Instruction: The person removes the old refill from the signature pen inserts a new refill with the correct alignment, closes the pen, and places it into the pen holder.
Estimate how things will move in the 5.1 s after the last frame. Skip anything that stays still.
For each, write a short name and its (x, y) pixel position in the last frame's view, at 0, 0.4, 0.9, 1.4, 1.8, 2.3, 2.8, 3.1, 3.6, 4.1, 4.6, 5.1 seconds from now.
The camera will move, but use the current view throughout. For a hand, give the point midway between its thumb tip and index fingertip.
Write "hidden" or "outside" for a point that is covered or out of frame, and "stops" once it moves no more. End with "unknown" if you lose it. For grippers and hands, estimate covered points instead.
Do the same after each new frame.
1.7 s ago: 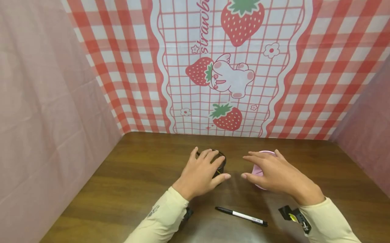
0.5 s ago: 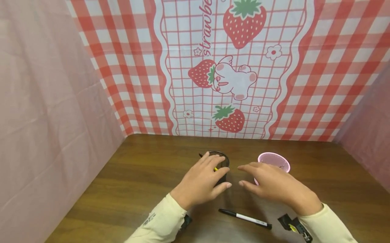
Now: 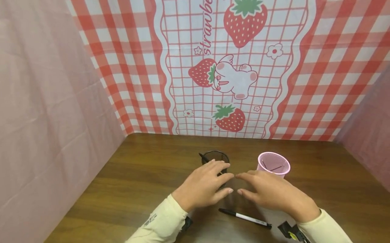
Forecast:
black and white signature pen: (245, 218) (245, 218) (245, 218) (245, 218) (245, 218) (244, 217) (243, 216) (243, 216) (243, 214) (244, 208) (246, 202) (245, 200)
left hand: (236, 182) (240, 188) (244, 195) (237, 196) (235, 197) (234, 198) (232, 199) (232, 199) (232, 198) (231, 197) stops
right hand: (239, 183) (244, 194) (247, 204) (248, 210) (250, 214) (250, 216) (250, 217) (250, 216) (251, 214) (252, 209) (254, 204) (253, 200)

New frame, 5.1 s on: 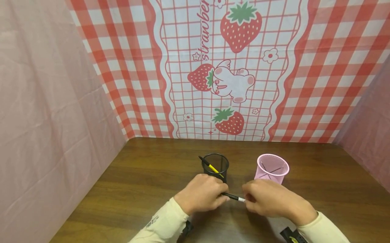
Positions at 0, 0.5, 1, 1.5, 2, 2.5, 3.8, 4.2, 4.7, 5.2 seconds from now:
black and white signature pen: (244, 200) (242, 200) (240, 200) (238, 198) (237, 196) (237, 194) (234, 188) stops
left hand: (228, 196) (231, 193) (233, 189) (233, 184) (231, 179) (231, 176) (231, 169) (230, 169) (229, 169) (227, 168)
right hand: (252, 200) (250, 201) (247, 201) (245, 199) (243, 199) (244, 199) (241, 196) (241, 195) (240, 196) (241, 192)

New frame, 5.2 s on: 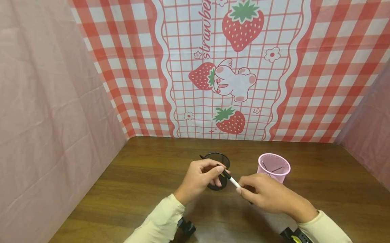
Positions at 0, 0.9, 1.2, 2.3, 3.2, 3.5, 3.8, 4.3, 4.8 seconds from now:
left hand: (228, 167) (226, 167) (225, 168) (225, 170) (223, 172) (223, 173) (223, 174) (226, 171) (232, 179)
right hand: (243, 192) (246, 186) stops

